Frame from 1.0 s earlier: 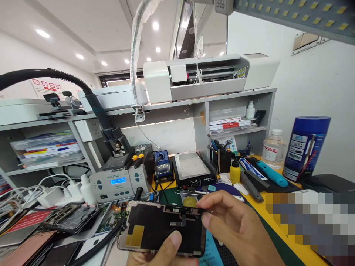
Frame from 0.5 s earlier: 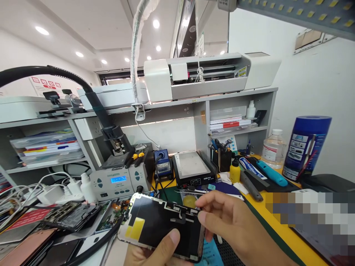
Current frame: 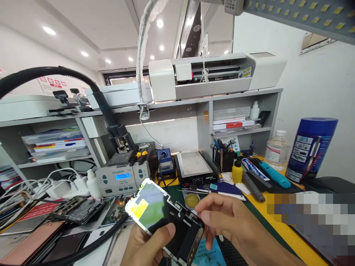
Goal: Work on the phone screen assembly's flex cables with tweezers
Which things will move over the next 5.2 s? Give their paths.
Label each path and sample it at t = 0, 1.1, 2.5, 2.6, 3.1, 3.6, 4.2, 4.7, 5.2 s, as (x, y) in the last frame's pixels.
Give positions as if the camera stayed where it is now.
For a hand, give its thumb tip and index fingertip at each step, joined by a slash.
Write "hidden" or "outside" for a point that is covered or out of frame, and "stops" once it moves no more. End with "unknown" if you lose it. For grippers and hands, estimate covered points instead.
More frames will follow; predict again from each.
black phone screen assembly with yellow sticker: (165, 221) (172, 213) (165, 212) (165, 211) (166, 205) (166, 206) (157, 204) (157, 206) (157, 208)
left hand: (178, 220)/(166, 198) (184, 231)/(188, 221) (175, 225)/(178, 217) (175, 225)/(178, 219) (181, 229)/(176, 225) (181, 228)/(173, 233) (177, 228)/(170, 244) (179, 227)/(170, 247) (180, 229)/(171, 243)
right hand: (198, 213)/(196, 213) (188, 238)/(195, 242) (190, 251)/(194, 252) (190, 247)/(193, 251) (185, 239)/(190, 241) (178, 251)/(185, 243) (179, 249)/(184, 257) (180, 241)/(185, 247) (181, 241)/(187, 248)

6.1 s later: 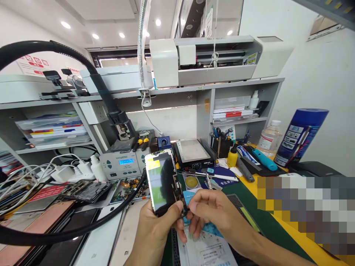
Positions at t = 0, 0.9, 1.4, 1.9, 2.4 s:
black phone screen assembly with yellow sticker: (164, 184) (171, 189) (174, 190) (175, 194) (174, 197)
left hand: (185, 201)/(181, 210) (189, 206)/(190, 214) (193, 207)/(191, 219) (192, 207)/(194, 217) (191, 209)/(191, 220)
right hand: (188, 206)/(191, 216) (186, 215)/(197, 222) (196, 204)/(197, 196) (201, 204)/(199, 211) (203, 213)/(195, 216)

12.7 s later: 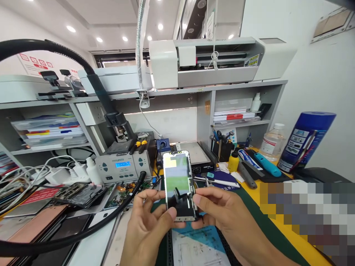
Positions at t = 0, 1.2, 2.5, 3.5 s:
black phone screen assembly with yellow sticker: (179, 186) (173, 196) (169, 202) (169, 204)
left hand: (178, 204)/(160, 193) (176, 201)/(177, 212) (174, 203)/(171, 204) (181, 205)/(187, 208)
right hand: (191, 195)/(189, 197) (184, 210)/(184, 207) (182, 211)/(182, 202) (183, 208)/(181, 202)

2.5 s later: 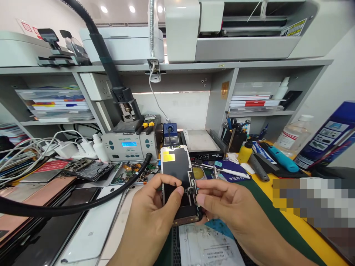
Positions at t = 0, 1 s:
left hand: (185, 186)/(181, 187) (192, 189)/(197, 193)

